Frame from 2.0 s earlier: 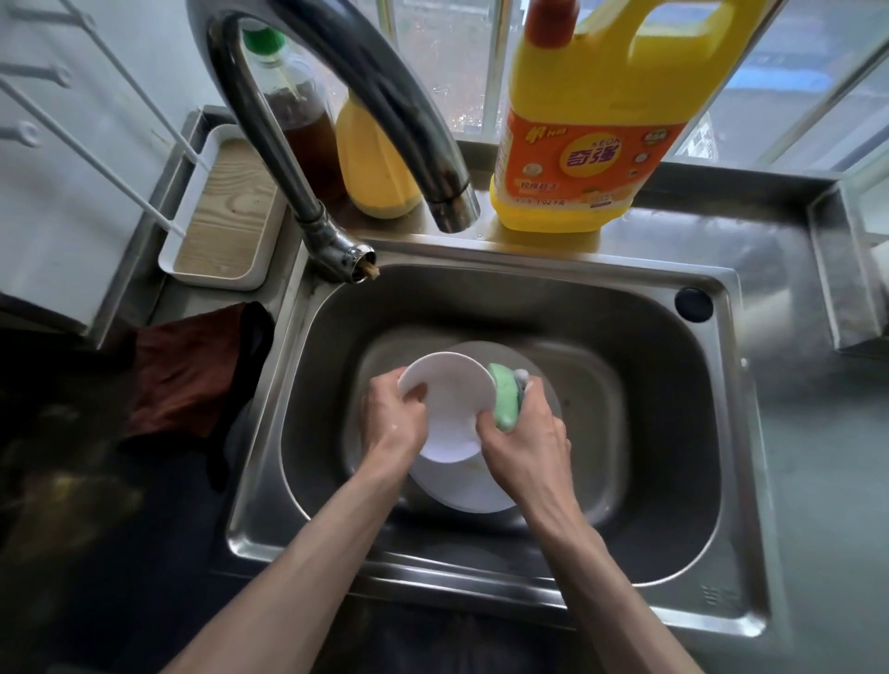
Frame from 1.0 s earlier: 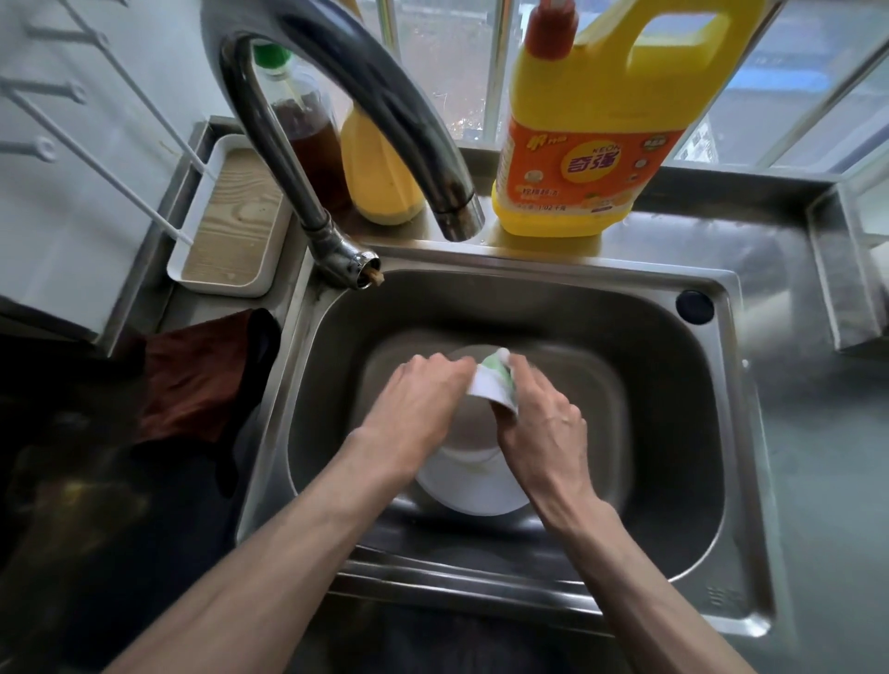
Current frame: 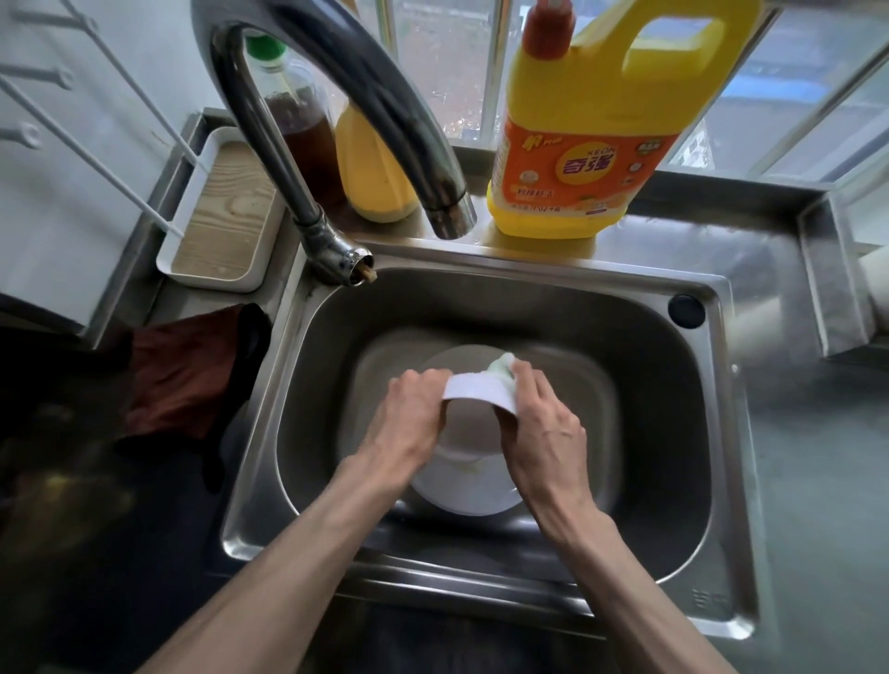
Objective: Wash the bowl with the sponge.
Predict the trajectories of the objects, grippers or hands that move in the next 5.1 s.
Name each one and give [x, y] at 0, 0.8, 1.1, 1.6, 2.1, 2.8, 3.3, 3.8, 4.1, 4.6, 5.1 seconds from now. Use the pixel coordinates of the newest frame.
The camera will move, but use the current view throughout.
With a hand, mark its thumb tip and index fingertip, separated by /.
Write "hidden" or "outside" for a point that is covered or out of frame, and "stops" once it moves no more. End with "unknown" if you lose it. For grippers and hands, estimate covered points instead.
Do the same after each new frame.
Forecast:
small white bowl: [474, 411] [464, 412] [461, 426] [457, 423] [463, 422] [449, 441] [443, 423] [432, 393] [453, 389] [445, 396] [431, 399]
green sponge: [503, 368] [495, 368] [479, 375] [500, 385] [519, 398] [464, 389] [467, 387] [479, 442] [495, 435] [487, 382] [478, 383]
left hand: [452, 390]/[453, 394] [446, 386]/[444, 395] [466, 404]/[464, 387] [458, 413]/[448, 400] [457, 390]/[460, 381] [458, 439]/[445, 417] [452, 407]/[433, 372] [457, 392]/[407, 347] [506, 409]/[423, 328] [470, 369]/[455, 333] [438, 361]/[448, 342]
right hand: [504, 404]/[509, 360] [493, 384]/[498, 344] [476, 400]/[476, 356] [483, 401]/[497, 362] [499, 402]/[505, 375] [448, 396]/[456, 360] [447, 388]/[446, 370] [470, 388]/[459, 384] [485, 380]/[489, 377] [484, 385]/[486, 347] [468, 383]/[480, 350]

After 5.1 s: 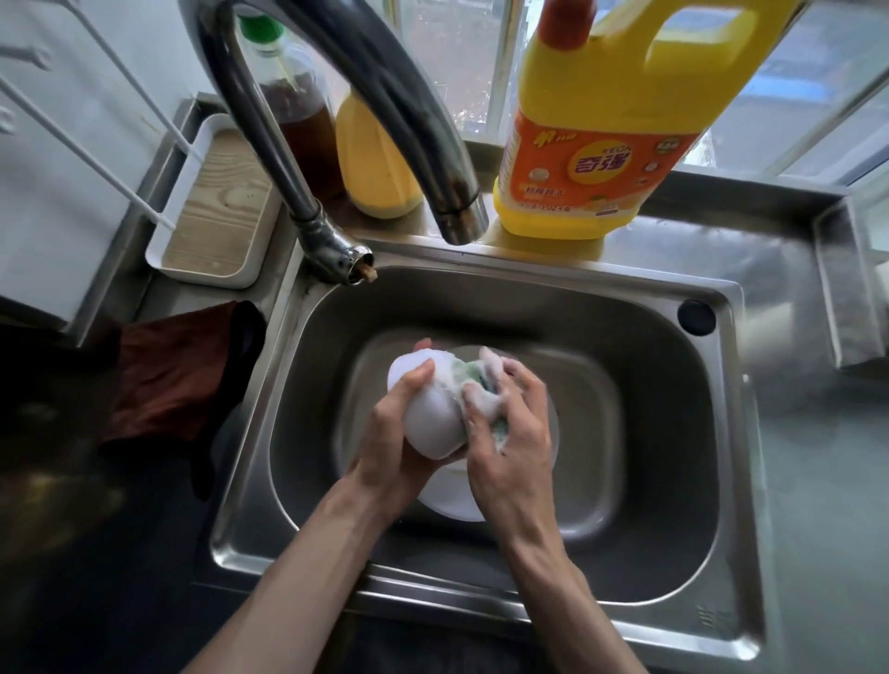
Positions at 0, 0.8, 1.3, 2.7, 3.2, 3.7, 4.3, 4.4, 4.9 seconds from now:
small white bowl: [431, 404] [427, 407] [432, 424] [442, 419] [435, 406] [446, 392] [442, 426] [448, 416] [446, 382]
green sponge: [481, 389] [472, 397] [452, 376] [518, 395] [440, 388] [448, 430] [454, 405] [459, 404] [446, 439]
left hand: [440, 366]/[449, 345] [433, 360]/[449, 347] [408, 347]/[468, 379] [432, 420]/[419, 397] [436, 364]/[436, 359] [433, 358]/[445, 343] [435, 367]/[454, 374] [429, 361]/[442, 365] [418, 338]/[438, 342]
right hand: [470, 389]/[483, 354] [454, 401]/[464, 399] [434, 376]/[441, 372] [532, 365]/[518, 354] [438, 414]/[448, 383] [416, 440]/[423, 423] [461, 435]/[460, 425] [467, 436]/[473, 432] [429, 475]/[424, 435]

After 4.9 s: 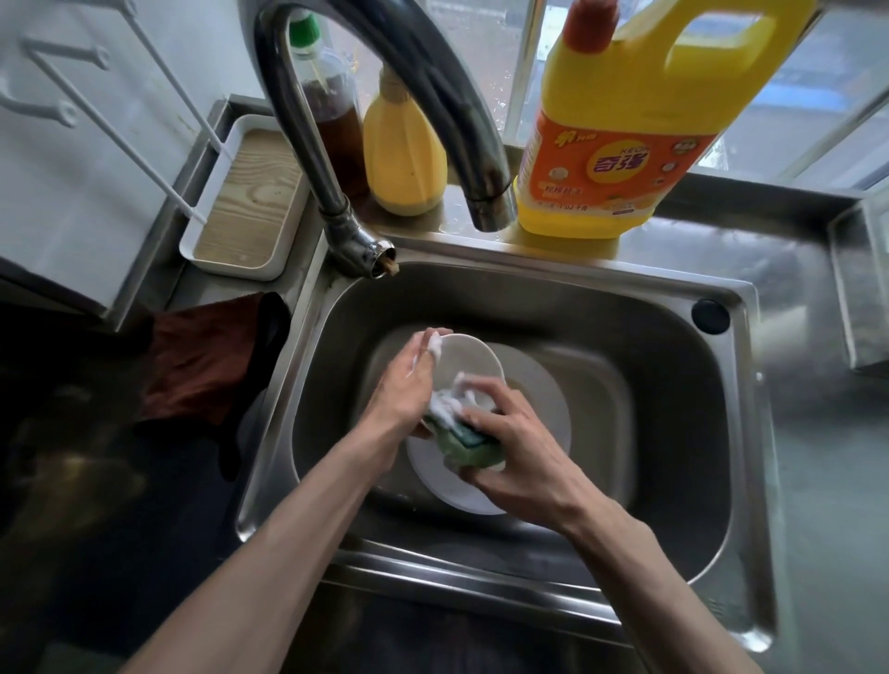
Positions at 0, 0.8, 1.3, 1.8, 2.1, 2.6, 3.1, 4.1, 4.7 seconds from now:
small white bowl: [463, 375] [463, 403] [473, 398] [461, 380] [434, 411] [449, 405] [442, 402] [573, 378] [597, 381]
green sponge: [463, 429] [476, 400] [476, 436] [454, 431] [452, 456] [465, 461] [477, 450] [641, 382] [563, 385]
left hand: [436, 331]/[455, 336] [450, 354]/[472, 363] [456, 360]/[470, 367] [457, 339]/[455, 351] [458, 369]/[468, 369] [447, 370]/[472, 357] [408, 395]/[441, 356] [572, 394]/[566, 373] [450, 417]/[438, 388]
right hand: [445, 464]/[441, 425] [497, 422]/[493, 392] [470, 458]/[465, 436] [426, 484]/[432, 399] [449, 471]/[435, 436] [476, 471]/[444, 437] [491, 475]/[459, 433] [639, 404]/[657, 370] [552, 414]/[577, 366]

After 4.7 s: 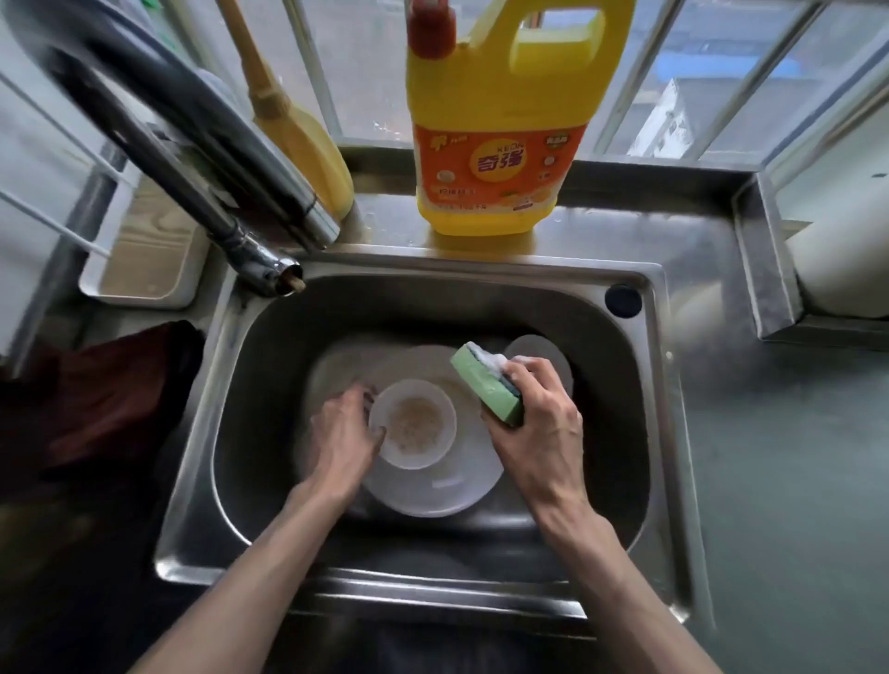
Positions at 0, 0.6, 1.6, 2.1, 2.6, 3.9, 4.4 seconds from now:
small white bowl: [413, 424] [406, 409] [385, 426] [392, 410] [394, 416] [390, 419] [391, 404]
green sponge: [486, 382] [429, 421] [403, 421] [380, 444] [394, 418] [383, 460] [372, 443]
left hand: [387, 425]/[374, 396] [393, 426]/[381, 397] [368, 380]/[383, 385] [371, 374]/[387, 383] [382, 370]/[408, 388] [373, 397]/[387, 389] [375, 378]/[385, 370]
right hand: [479, 412]/[497, 362] [434, 446]/[429, 405] [431, 470]/[402, 444] [359, 442]/[359, 448] [379, 435]/[379, 411] [382, 480]/[388, 471] [361, 431]/[366, 467]

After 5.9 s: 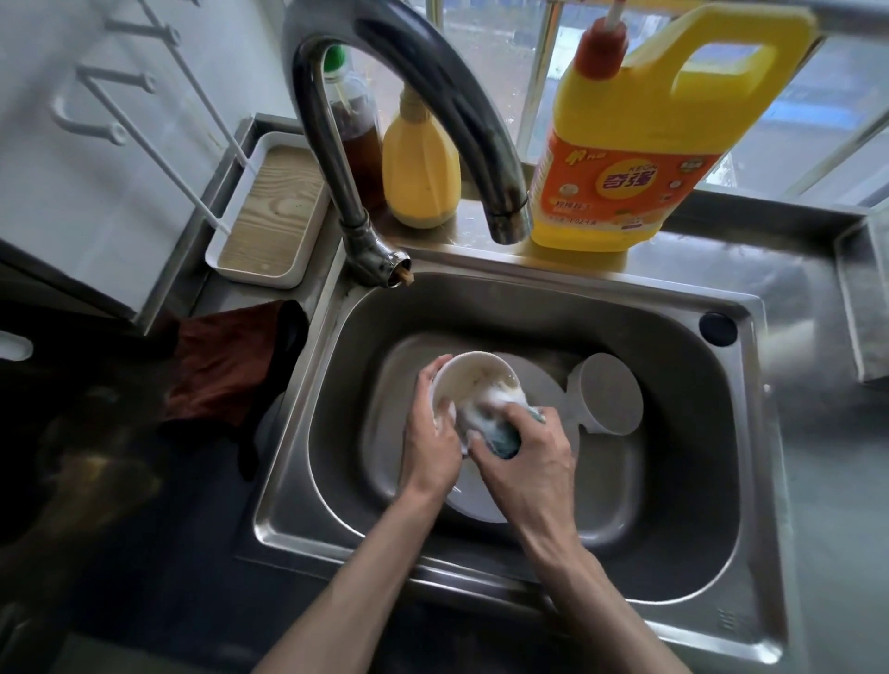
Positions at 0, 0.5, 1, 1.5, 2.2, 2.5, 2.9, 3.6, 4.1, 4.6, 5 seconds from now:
small white bowl: [475, 395] [477, 413] [472, 435] [475, 401] [477, 423] [476, 426] [468, 427] [474, 407] [480, 412] [469, 409] [485, 401]
green sponge: [495, 424] [489, 426] [490, 446] [509, 401] [473, 437] [465, 451] [477, 435] [470, 444] [474, 443] [474, 440] [483, 431]
left hand: [452, 409]/[460, 363] [476, 379]/[486, 377] [472, 393]/[488, 390] [475, 416]/[465, 368] [473, 377]/[483, 393] [465, 390]/[478, 389] [474, 388]/[487, 378] [468, 367]/[472, 377] [484, 370]/[487, 372] [464, 371]/[469, 368] [474, 366]/[477, 378]
right hand: [475, 436]/[488, 412] [488, 454]/[489, 433] [494, 473]/[495, 451] [482, 417]/[494, 402] [448, 443]/[450, 416] [449, 460]/[449, 441] [481, 456]/[480, 436] [441, 438]/[437, 435] [464, 461]/[473, 453] [469, 456]/[466, 445] [451, 424]/[448, 432]

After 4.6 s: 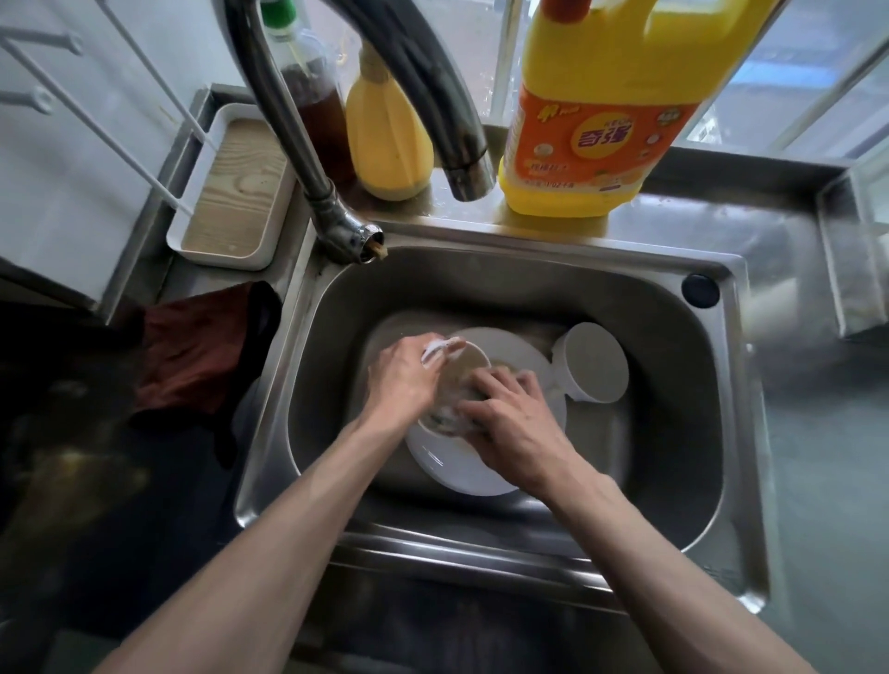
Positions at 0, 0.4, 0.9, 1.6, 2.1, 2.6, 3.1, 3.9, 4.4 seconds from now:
small white bowl: [453, 385] [469, 376] [470, 378] [477, 385] [453, 396] [452, 393] [453, 409] [453, 425] [466, 411]
green sponge: [460, 416] [468, 406] [466, 409] [468, 407] [453, 422] [457, 418] [470, 428] [461, 428] [474, 379]
left hand: [446, 346]/[452, 343] [457, 341]/[460, 353] [465, 342]/[466, 362] [455, 359]/[470, 350] [450, 352]/[462, 354] [450, 349]/[465, 346] [458, 366]/[469, 363] [449, 366]/[462, 380] [444, 362]/[454, 363]
right hand: [455, 431]/[451, 421] [434, 400]/[432, 408] [438, 404]/[444, 426] [437, 401]/[436, 391] [453, 433]/[442, 428] [472, 426]/[461, 421] [479, 436]/[471, 431] [443, 447]/[445, 435] [467, 401]/[474, 405]

